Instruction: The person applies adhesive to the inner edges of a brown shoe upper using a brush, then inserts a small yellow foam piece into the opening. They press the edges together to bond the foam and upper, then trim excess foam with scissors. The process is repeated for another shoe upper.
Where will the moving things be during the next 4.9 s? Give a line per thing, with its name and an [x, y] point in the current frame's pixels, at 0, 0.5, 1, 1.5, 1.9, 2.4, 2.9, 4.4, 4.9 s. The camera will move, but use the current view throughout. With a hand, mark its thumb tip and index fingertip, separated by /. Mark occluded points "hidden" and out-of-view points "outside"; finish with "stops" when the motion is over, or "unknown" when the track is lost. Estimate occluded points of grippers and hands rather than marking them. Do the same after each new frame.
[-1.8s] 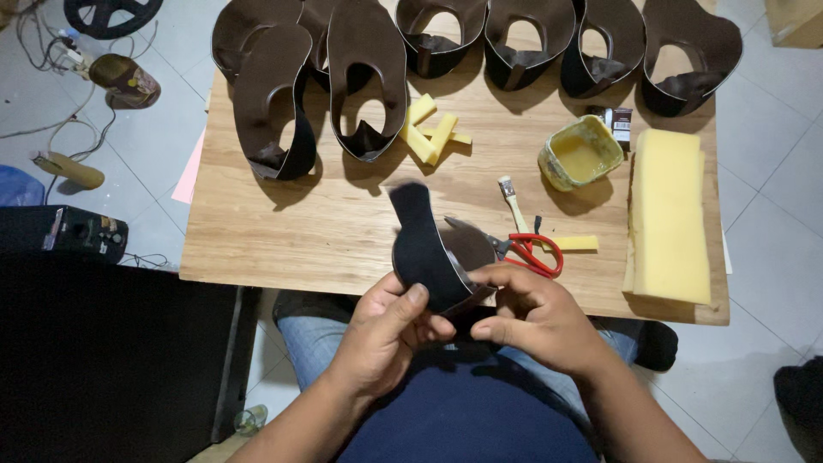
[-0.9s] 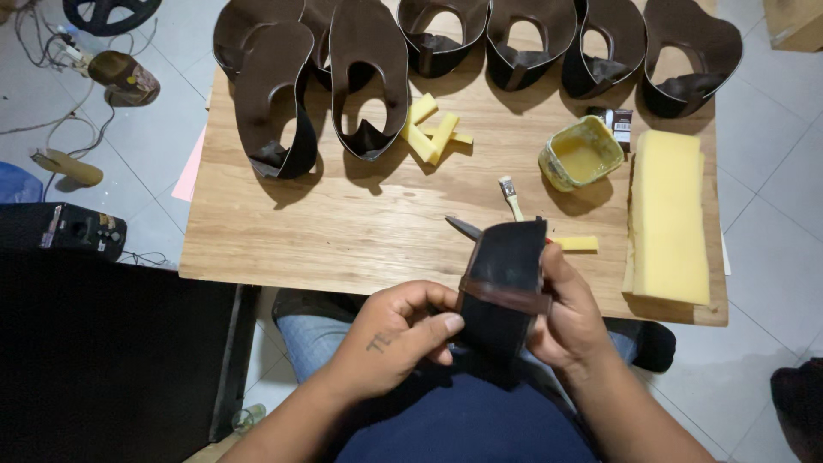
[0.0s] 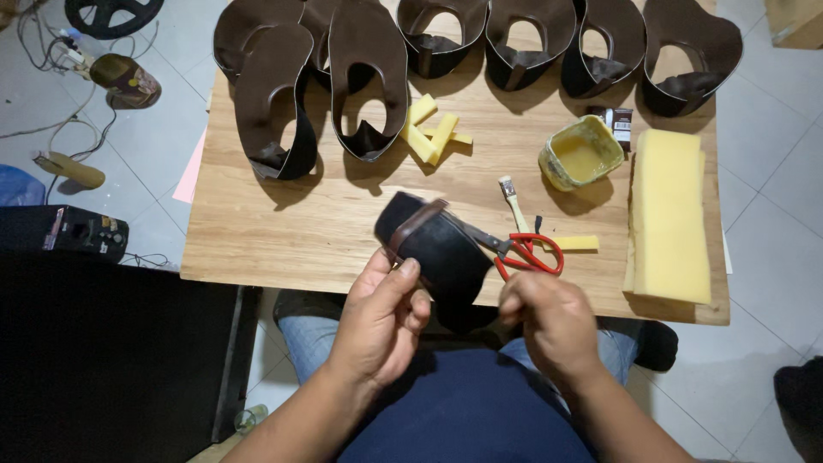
brown and black shoe upper: [435, 255] [467, 236] [487, 253] [503, 242] [245, 190] [220, 221] stops
left hand: [409, 263]/[417, 243] [419, 265]/[428, 267] [434, 275]/[464, 284] [425, 280]/[424, 250] [284, 252]/[283, 247] [220, 250]/[245, 256] [284, 269]/[272, 261] [398, 205]/[388, 207] [403, 218]/[390, 220]
right hand: [526, 286]/[505, 306] [522, 268]/[491, 264] [511, 295]/[482, 293] [470, 330]/[488, 249] [491, 311]/[496, 261] [515, 286]/[516, 265] [561, 257]/[567, 246] [471, 33]/[478, 23] outside

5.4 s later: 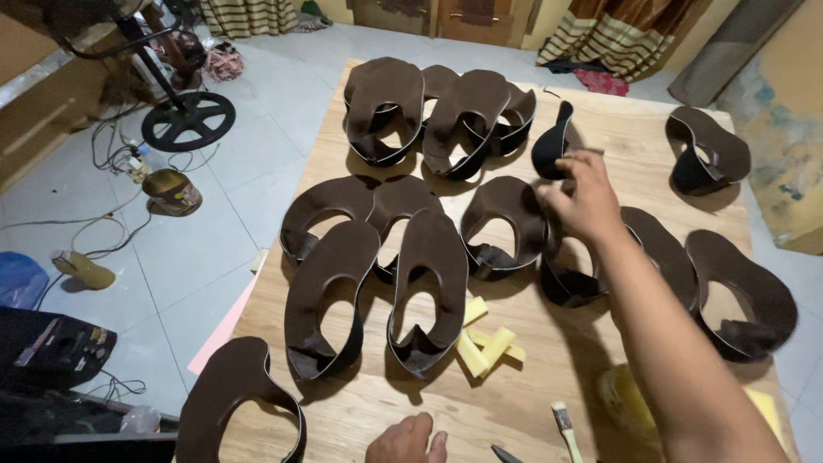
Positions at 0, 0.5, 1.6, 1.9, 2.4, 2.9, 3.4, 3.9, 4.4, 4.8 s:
brown and black shoe upper: [556, 144] outside outside outside outside outside outside outside outside outside
red-handled scissors: [507, 455] [507, 455] outside outside outside outside outside outside outside outside
small yellow foam piece: [495, 350] [495, 350] [495, 350] [495, 350] [495, 350] [495, 350] [495, 350] [495, 350] [495, 350] [467, 405]
left hand: [442, 437]/[428, 427] outside/[445, 443] outside outside outside outside outside outside outside outside
right hand: [541, 190]/[558, 161] outside outside outside outside outside outside outside outside/[532, 460] [480, 433]/[479, 415]

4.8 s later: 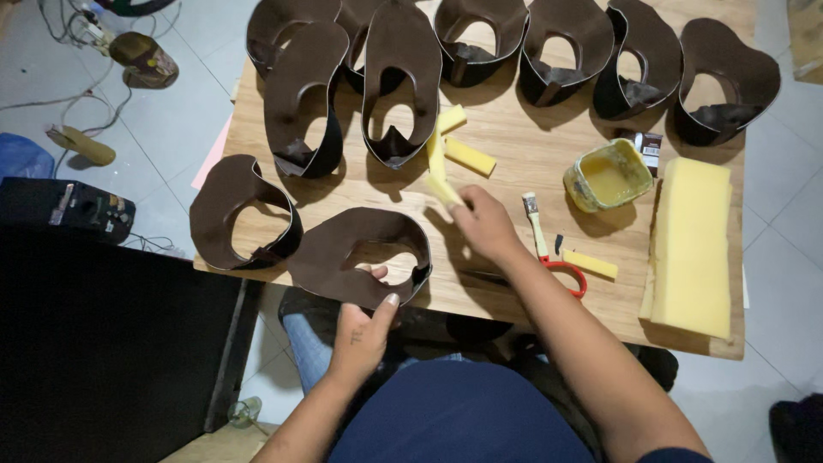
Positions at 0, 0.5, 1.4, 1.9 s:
brown and black shoe upper: [359, 256] [386, 287] [379, 318] [390, 315]
small yellow foam piece: [444, 193] [494, 260] [485, 275] [485, 273]
left hand: [394, 296]/[383, 270] [446, 340]/[440, 303] [444, 301]/[438, 302] [431, 295]/[434, 283]
right hand: [453, 205]/[453, 195] [468, 288]/[465, 262] [453, 299]/[459, 284] [467, 284]/[475, 271]

